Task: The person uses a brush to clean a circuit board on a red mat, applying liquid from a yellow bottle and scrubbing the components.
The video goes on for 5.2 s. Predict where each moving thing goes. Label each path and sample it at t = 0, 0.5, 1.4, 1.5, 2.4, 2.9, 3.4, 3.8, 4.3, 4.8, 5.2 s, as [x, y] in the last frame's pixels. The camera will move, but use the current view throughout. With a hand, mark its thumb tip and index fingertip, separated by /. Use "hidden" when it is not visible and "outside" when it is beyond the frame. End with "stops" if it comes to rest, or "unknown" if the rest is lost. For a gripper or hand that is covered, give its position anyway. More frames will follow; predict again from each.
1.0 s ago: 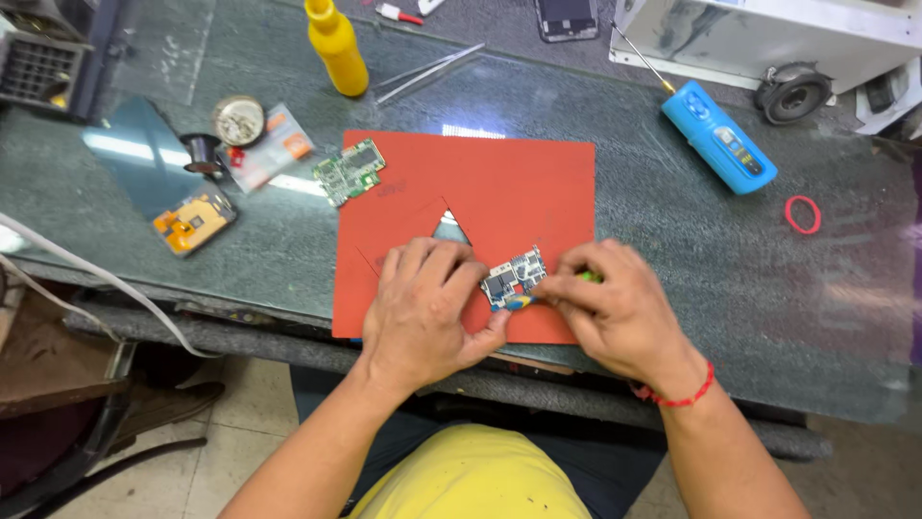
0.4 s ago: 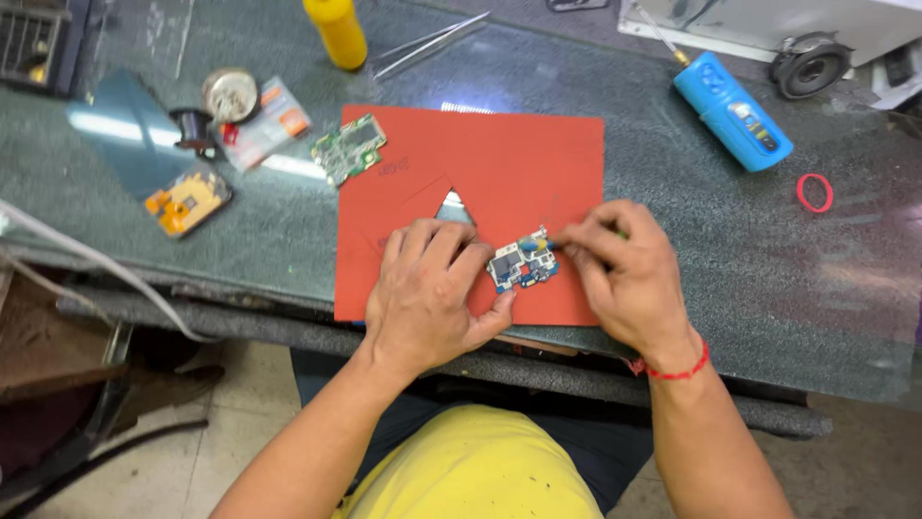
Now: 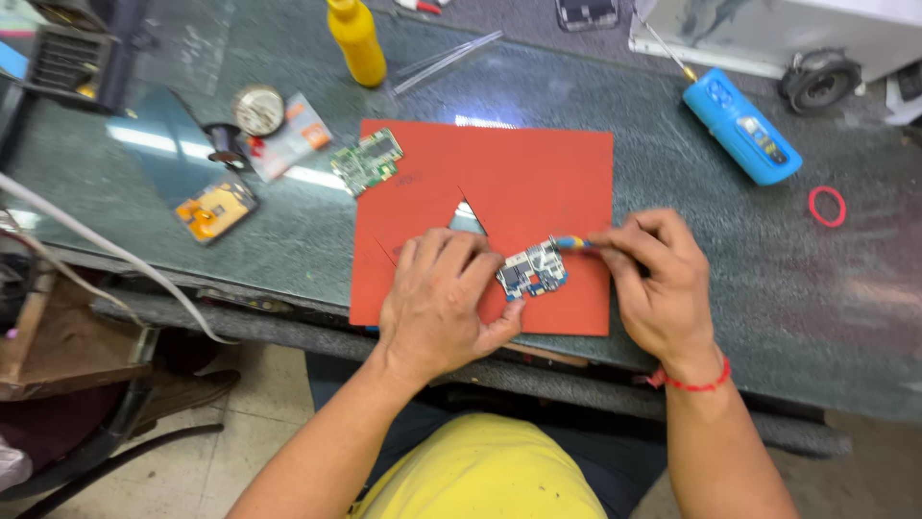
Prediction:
blue and yellow toothbrush: [586, 244] [596, 241] [602, 243] [602, 243] [587, 265] [586, 256] [580, 269] [581, 269] [597, 264] [562, 281] [564, 278]
yellow squeeze bottle: [357, 42] [357, 42] [485, 198] [488, 199] [482, 182] [373, 45] [367, 40] [358, 39] [350, 46] stops
left hand: [518, 306]/[500, 259] [401, 71]/[301, 3] [474, 204]/[502, 177] [478, 209]/[504, 180] [461, 184]/[475, 146] [407, 66]/[365, 27] [396, 66]/[351, 27] [387, 67]/[337, 22] [540, 309]/[520, 258] [525, 300]/[518, 255] [522, 300]/[515, 254]
right hand: [605, 252]/[595, 238] [615, 246]/[608, 230] [620, 250]/[615, 234] [620, 250]/[615, 234] [605, 267]/[599, 253] [597, 264]/[591, 254] [598, 270]/[591, 263] [599, 269]/[589, 262] [597, 270]/[591, 258] [588, 264]/[579, 253] [583, 259]/[573, 248]

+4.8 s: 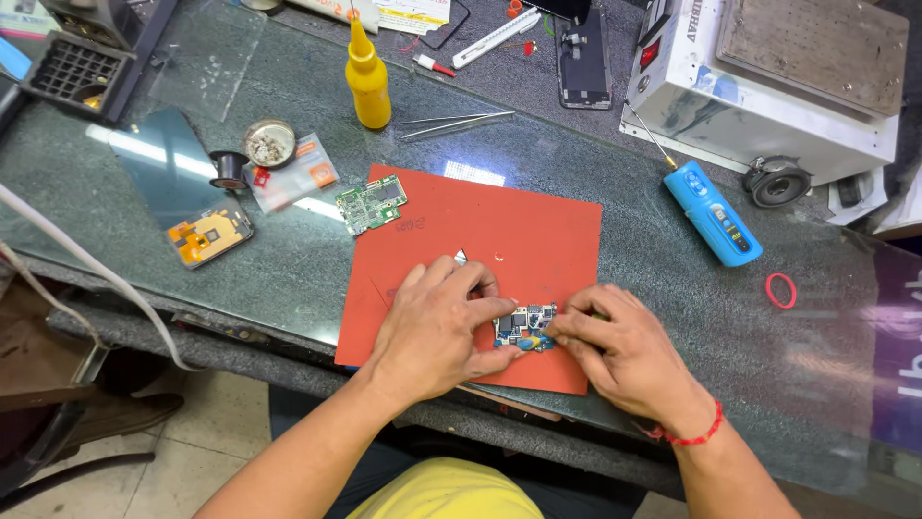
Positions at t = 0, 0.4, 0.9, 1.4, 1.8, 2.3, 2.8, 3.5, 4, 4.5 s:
blue and yellow toothbrush: [549, 342] [551, 340] [569, 305] [560, 332] [560, 332] [563, 324] [555, 321] [575, 316] [581, 324] [558, 350]
right hand: [574, 327]/[566, 316] [570, 322]/[562, 311] [579, 319]/[569, 308] [589, 320]/[578, 310] [585, 326]/[577, 313] [585, 329]/[575, 316] [578, 354]/[554, 326] [595, 334]/[570, 319] [588, 333]/[567, 322] [581, 364]/[566, 352]

